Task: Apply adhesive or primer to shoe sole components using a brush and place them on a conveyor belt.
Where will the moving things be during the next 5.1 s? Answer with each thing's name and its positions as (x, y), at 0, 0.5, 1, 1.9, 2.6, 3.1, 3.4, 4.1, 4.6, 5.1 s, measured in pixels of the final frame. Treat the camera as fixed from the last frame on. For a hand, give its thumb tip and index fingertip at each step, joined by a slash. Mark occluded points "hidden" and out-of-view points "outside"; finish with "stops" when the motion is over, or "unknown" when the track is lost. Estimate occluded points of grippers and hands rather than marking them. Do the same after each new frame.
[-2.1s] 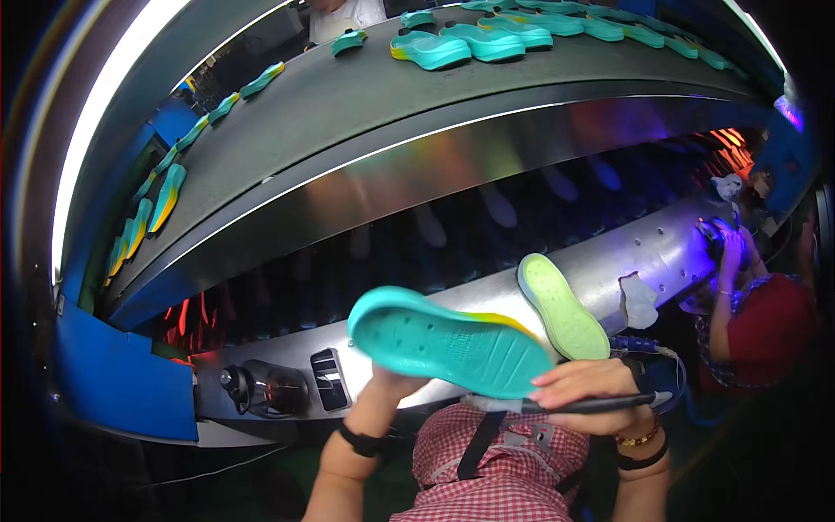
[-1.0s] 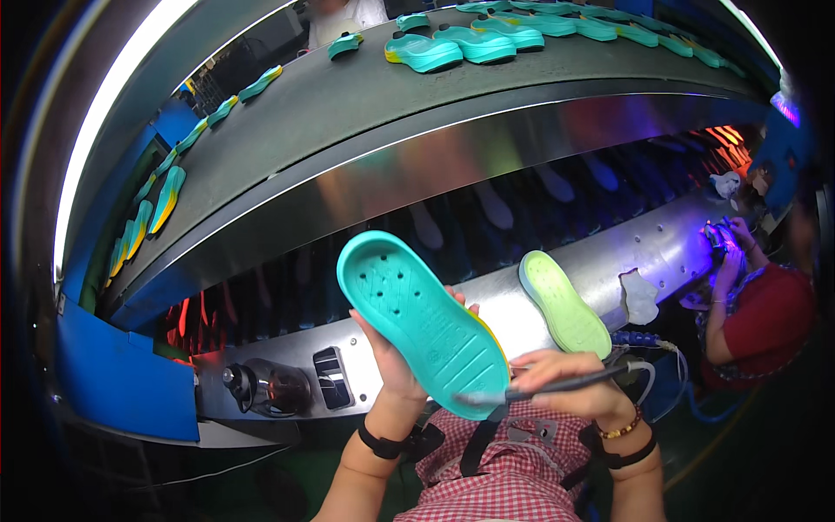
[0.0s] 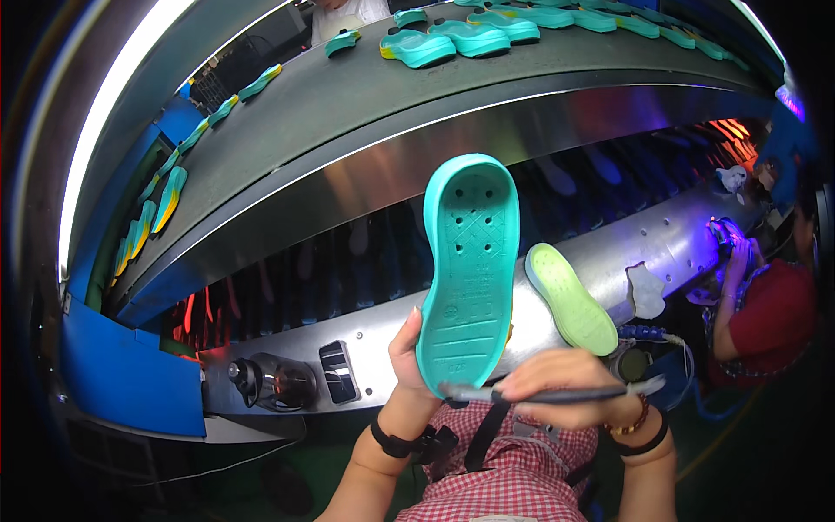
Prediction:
teal and yellow shoe sole: (470, 277) (520, 355) (504, 360) (487, 310) (483, 323) (476, 312) (472, 309) (474, 300) (479, 297) (485, 301)
black adhesive brush with feed tube: (532, 395) (550, 406) (570, 400) (520, 367) (542, 303) (489, 362) (501, 386) (526, 354) (501, 371) (522, 361)
left hand: (411, 308)/(472, 286) (491, 344)/(520, 338) (480, 353)/(501, 346) (446, 317)/(475, 309) (453, 334)/(479, 321) (434, 319)/(469, 311) (432, 318)/(469, 313) (436, 313)/(465, 298) (435, 312)/(475, 301) (442, 315)/(475, 300)
right hand: (519, 418)/(509, 403) (550, 417)/(527, 414) (573, 402)/(547, 398) (508, 369)/(505, 355) (531, 305)/(532, 290) (486, 374)/(483, 356) (495, 392)/(485, 377) (521, 352)/(513, 343) (509, 388)/(493, 376) (514, 375)/(504, 360)

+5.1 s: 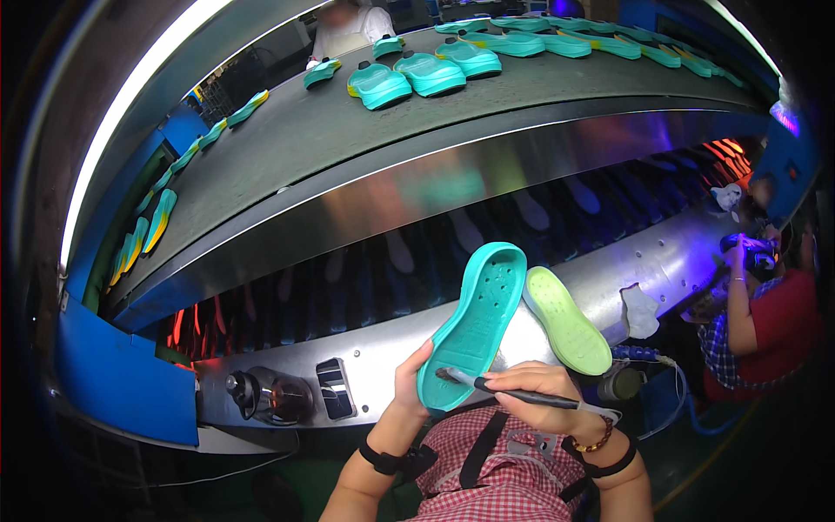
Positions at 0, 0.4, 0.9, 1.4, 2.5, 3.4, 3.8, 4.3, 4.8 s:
teal and yellow shoe sole: (475, 328) (470, 326) (455, 323) (177, 186) (197, 193) stops
black adhesive brush with feed tube: (509, 390) (519, 357) (512, 357) (539, 342) (582, 326) (584, 313) (599, 324) (579, 305) (577, 311)
left hand: (431, 342)/(464, 327) (433, 340)/(463, 325) (420, 341)/(449, 326) (171, 262)/(200, 214) (564, 371)/(570, 357) (568, 359)/(553, 331) (573, 358)/(557, 327) (569, 378)/(548, 330) (576, 374)/(552, 329)
right hand: (501, 403)/(490, 390) (508, 356)/(507, 339) (515, 364)/(508, 346) (548, 372)/(538, 363) (573, 316)/(574, 316) (580, 312)/(581, 311) (602, 338)/(597, 326) (572, 301)/(570, 301) (567, 308)/(566, 310)

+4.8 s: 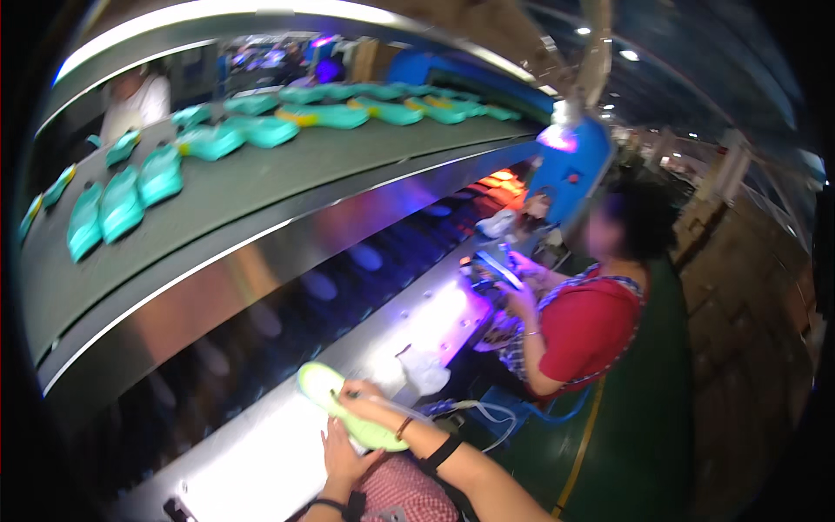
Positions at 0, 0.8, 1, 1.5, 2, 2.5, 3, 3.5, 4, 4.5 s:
black adhesive brush with feed tube: (352, 395) (374, 401) (374, 416) (371, 403) (369, 391) (375, 394) (378, 397) (381, 419) (379, 401) (408, 407)
right hand: (341, 397)/(342, 398) (365, 403)/(367, 401) (379, 427)/(372, 419) (371, 411)/(366, 407) (367, 396)/(370, 394) (366, 396)/(368, 397) (372, 401)/(373, 401) (381, 425)/(371, 419) (376, 398)/(374, 398) (423, 401)/(415, 401)

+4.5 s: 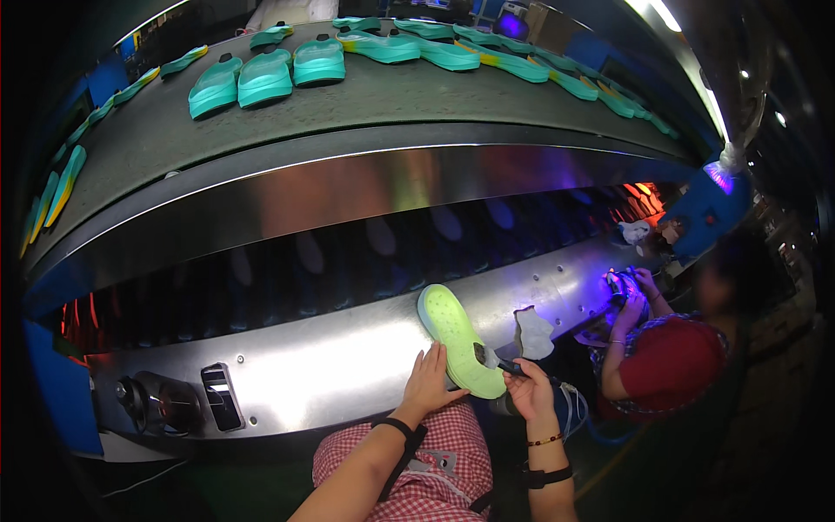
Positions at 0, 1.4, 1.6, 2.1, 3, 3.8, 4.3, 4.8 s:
black adhesive brush with feed tube: (506, 365) (496, 365) (501, 360) (475, 352) (498, 360) (477, 373) (497, 345) (462, 332)
right hand: (523, 366)/(515, 362) (495, 366)/(490, 361) (512, 359)/(503, 356) (472, 352)/(471, 344) (505, 357)/(496, 357) (477, 379)/(477, 370) (513, 344)/(504, 343) (461, 337)/(461, 328)

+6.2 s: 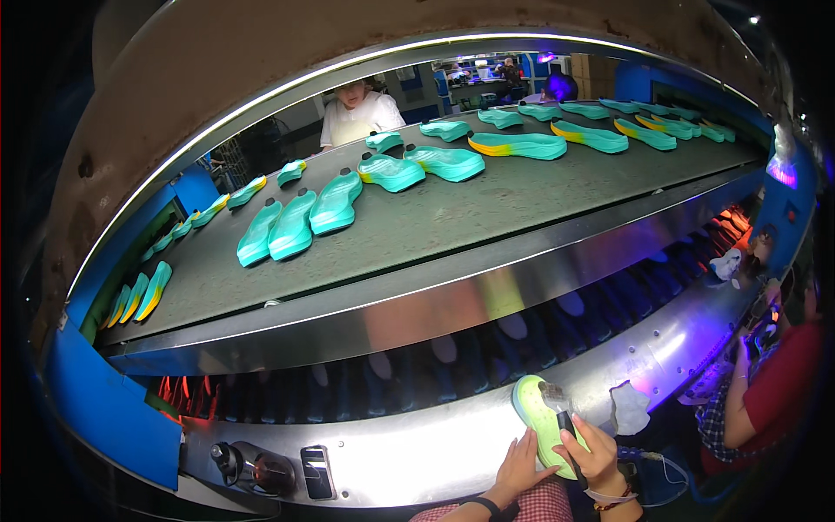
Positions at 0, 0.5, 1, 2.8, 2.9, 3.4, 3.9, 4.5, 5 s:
black adhesive brush with feed tube: (565, 425) (565, 431) (557, 429) (566, 439) (574, 447) (598, 424) (564, 414) (582, 438) (613, 437)
left hand: (557, 465)/(532, 432) (556, 465)/(536, 432) (560, 465)/(535, 429) (568, 462)/(546, 428) (568, 461)/(545, 428) (568, 463)/(542, 425) (569, 462)/(546, 425) stops
right hand: (561, 447)/(566, 434) (566, 454)/(562, 444) (563, 443)/(558, 435) (572, 451)/(568, 439) (580, 461)/(576, 448) (609, 422)/(601, 419) (567, 431)/(564, 416) (580, 460)/(580, 445) (620, 439)/(615, 430)

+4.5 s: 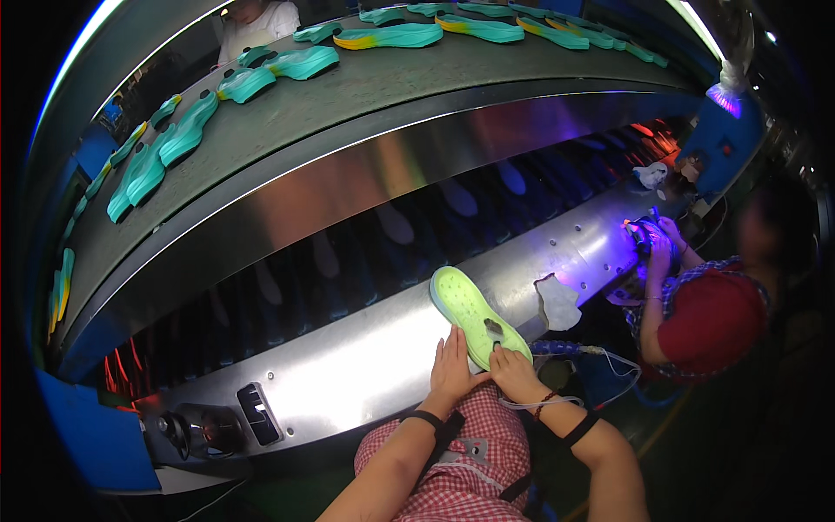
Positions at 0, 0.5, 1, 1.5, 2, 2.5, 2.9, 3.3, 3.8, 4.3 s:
black adhesive brush with feed tube: (498, 347) (531, 347) (529, 347) (510, 369) (494, 373) (458, 375) (498, 361) (437, 379) (496, 356) (471, 384)
lime green shoe sole: (478, 320) (478, 320) (486, 326) (495, 334) (467, 317) (412, 319) (364, 301) (374, 314) (375, 316) (396, 324)
left hand: (491, 374)/(460, 330) (496, 375)/(460, 329) (478, 359)/(459, 330) (486, 378)/(477, 374) (460, 360)/(468, 357) (420, 366)/(429, 360) (382, 354)/(389, 344) (389, 363)/(398, 354) (381, 365)/(391, 358) (392, 381)/(402, 372)
right hand: (500, 371)/(497, 355) (539, 350)/(533, 339) (531, 354)/(528, 340) (516, 387)/(508, 376) (503, 394)/(495, 380) (474, 396)/(463, 381) (502, 371)/(497, 357) (457, 402)/(443, 387) (515, 359)/(500, 345) (481, 396)/(474, 379)

